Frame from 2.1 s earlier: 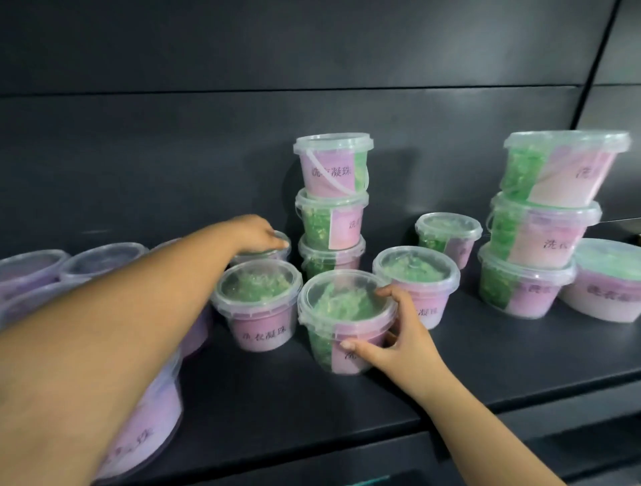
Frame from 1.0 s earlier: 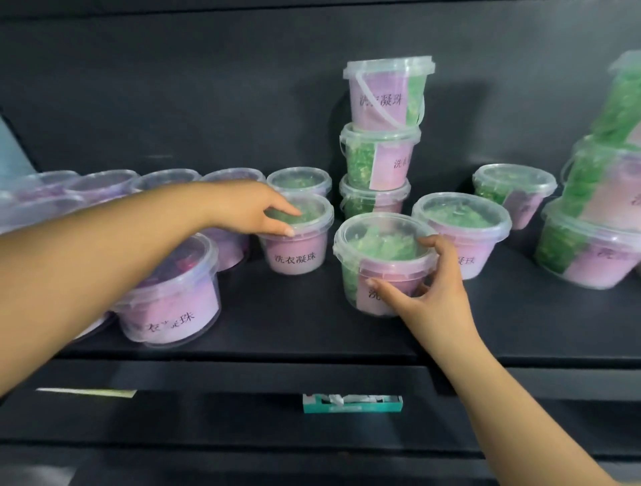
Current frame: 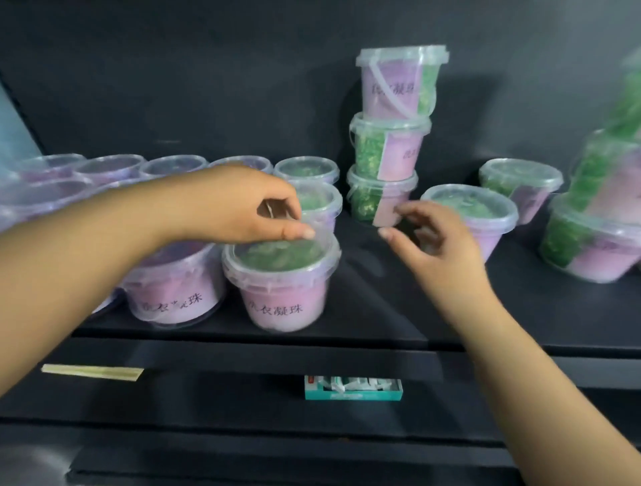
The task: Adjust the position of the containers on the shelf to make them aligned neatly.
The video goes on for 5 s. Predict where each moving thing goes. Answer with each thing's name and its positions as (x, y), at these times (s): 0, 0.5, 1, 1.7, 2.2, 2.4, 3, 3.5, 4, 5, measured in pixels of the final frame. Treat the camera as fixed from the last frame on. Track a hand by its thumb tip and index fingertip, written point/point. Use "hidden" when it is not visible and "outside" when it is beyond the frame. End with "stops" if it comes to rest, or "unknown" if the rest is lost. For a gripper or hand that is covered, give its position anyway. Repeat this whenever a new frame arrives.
green laundry pod tub: (282, 277) (297, 272) (297, 272) (297, 272) (297, 272) (297, 272) (297, 272) (297, 272) (297, 272) (278, 278)
green laundry pod tub: (401, 83) (407, 82) (390, 71) (442, 269) (432, 268) (406, 241) (388, 215) stops
green laundry pod tub: (389, 148) (389, 148) (389, 148) (420, 127) (486, 134) (519, 156) (514, 261) (509, 257) (506, 256) (415, 287)
green laundry pod tub: (381, 197) (381, 197) (381, 197) (381, 197) (381, 197) (381, 197) (387, 183) (373, 181) (374, 174) (374, 174)
green laundry pod tub: (471, 218) (488, 216) (494, 210) stops
left hand: (323, 237)/(313, 228) (429, 73)/(405, 22) (414, 52)/(396, 5) (475, 281)/(466, 214) (455, 272)/(447, 226) (429, 239)/(417, 213) (432, 167)/(385, 166) (398, 186)/(385, 174) (441, 189)/(431, 169) (347, 244)/(328, 225)
right hand: (377, 227)/(389, 211) (467, 215)/(476, 215) (420, 168)/(440, 146) (424, 120)/(433, 89) (490, 115)/(508, 107) (538, 131)/(555, 106) (508, 271)/(514, 248) (502, 278)/(515, 240) (524, 276)/(515, 241) (446, 324)/(423, 270)

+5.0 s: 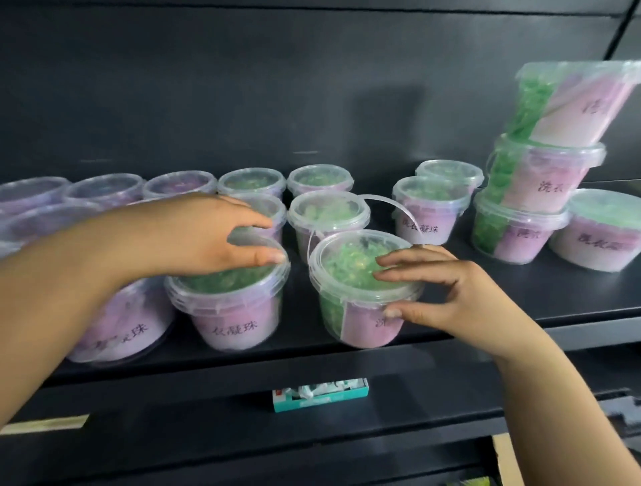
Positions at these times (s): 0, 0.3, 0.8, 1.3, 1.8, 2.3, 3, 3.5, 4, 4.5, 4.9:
green laundry pod tub: (365, 289) (350, 286) (352, 288) (356, 290) (348, 282) (337, 277) stops
green laundry pod tub: (429, 209) (429, 209) (429, 209) (429, 209) (429, 209) (429, 209) (429, 209) (435, 209) (400, 202) (386, 192) (387, 191)
left hand: (291, 257)/(277, 236) (256, 301)/(275, 246) (255, 307)/(276, 243) (384, 316)/(362, 254) (353, 306)/(352, 254) (328, 267)/(319, 222) (344, 201)/(335, 189) (447, 213)/(455, 181) (416, 204)/(416, 179) (402, 193)/(397, 175) (395, 187)/(389, 172)
right hand: (390, 322)/(367, 273) (385, 239)/(387, 212) (368, 245)/(353, 227) (397, 226)/(371, 250) (379, 287)/(374, 254) (418, 237)/(425, 219) (407, 277)/(397, 220) (501, 228)/(570, 186) (506, 207)/(576, 169) (526, 208)/(552, 187) (439, 189)/(451, 164)

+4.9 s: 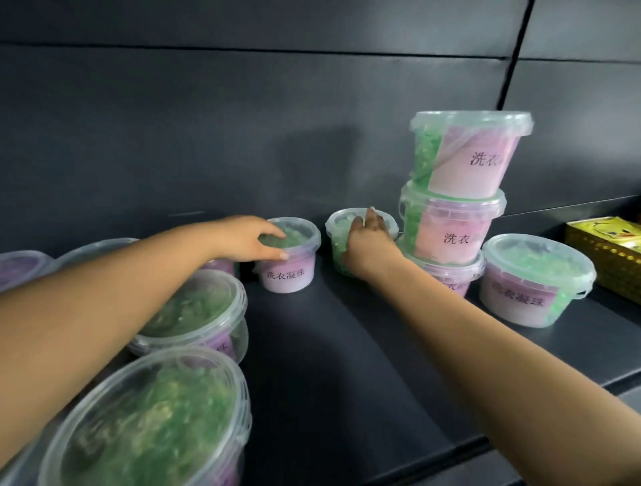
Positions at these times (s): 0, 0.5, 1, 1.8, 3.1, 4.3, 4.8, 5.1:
green laundry pod tub: (287, 255) (285, 255) (285, 253) (299, 237) stops
green laundry pod tub: (359, 240) (354, 255) (328, 308) (297, 312) (338, 291) stops
green laundry pod tub: (468, 154) (468, 154) (468, 154) (468, 154) (436, 332) (316, 395) stops
green laundry pod tub: (450, 226) (450, 226) (450, 226) (450, 226) (450, 226) (450, 226) (462, 218) (430, 206)
green laundry pod tub: (446, 276) (446, 276) (446, 276) (446, 276) (446, 276) (446, 276) (446, 276) (426, 273)
left hand: (291, 254)/(289, 231) (287, 254)/(286, 235) (290, 255)/(288, 235) (316, 333)/(341, 268) (505, 387)/(511, 291) (443, 374)/(397, 284) (498, 209)/(473, 193) (439, 186)/(429, 175)
right hand: (346, 248)/(359, 217) (353, 257)/(349, 245) (330, 325)/(325, 281) (330, 319)/(338, 278) (497, 257)/(507, 227) (500, 315)/(505, 282) (461, 323)/(474, 273) (431, 283)/(446, 262)

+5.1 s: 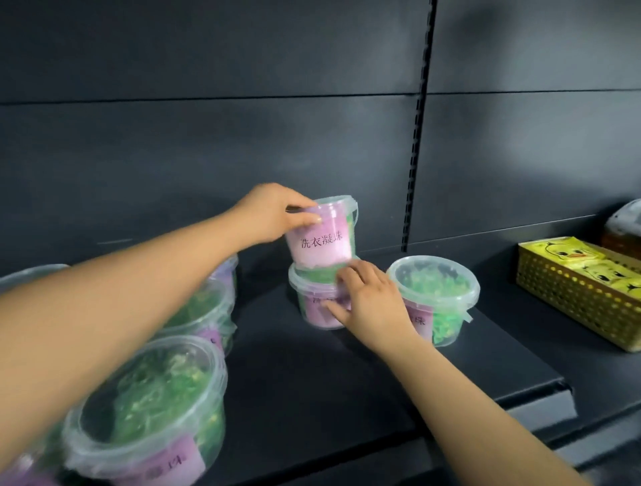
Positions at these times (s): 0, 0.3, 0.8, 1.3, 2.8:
green laundry pod tub: (322, 233) (291, 217) (276, 266) (270, 251) (270, 251)
green laundry pod tub: (322, 297) (324, 288) (327, 291) (315, 302) (280, 299)
green laundry pod tub: (434, 299) (434, 299) (434, 299) (434, 299) (303, 384)
left hand: (318, 216)/(318, 205) (285, 208)/(287, 196) (282, 265)/(278, 258) (319, 284)/(335, 265) (263, 323)/(271, 312)
right hand: (323, 307)/(340, 286) (316, 295)/(333, 276) (314, 297)/(328, 279) (355, 291)/(371, 260) (320, 414)/(313, 362)

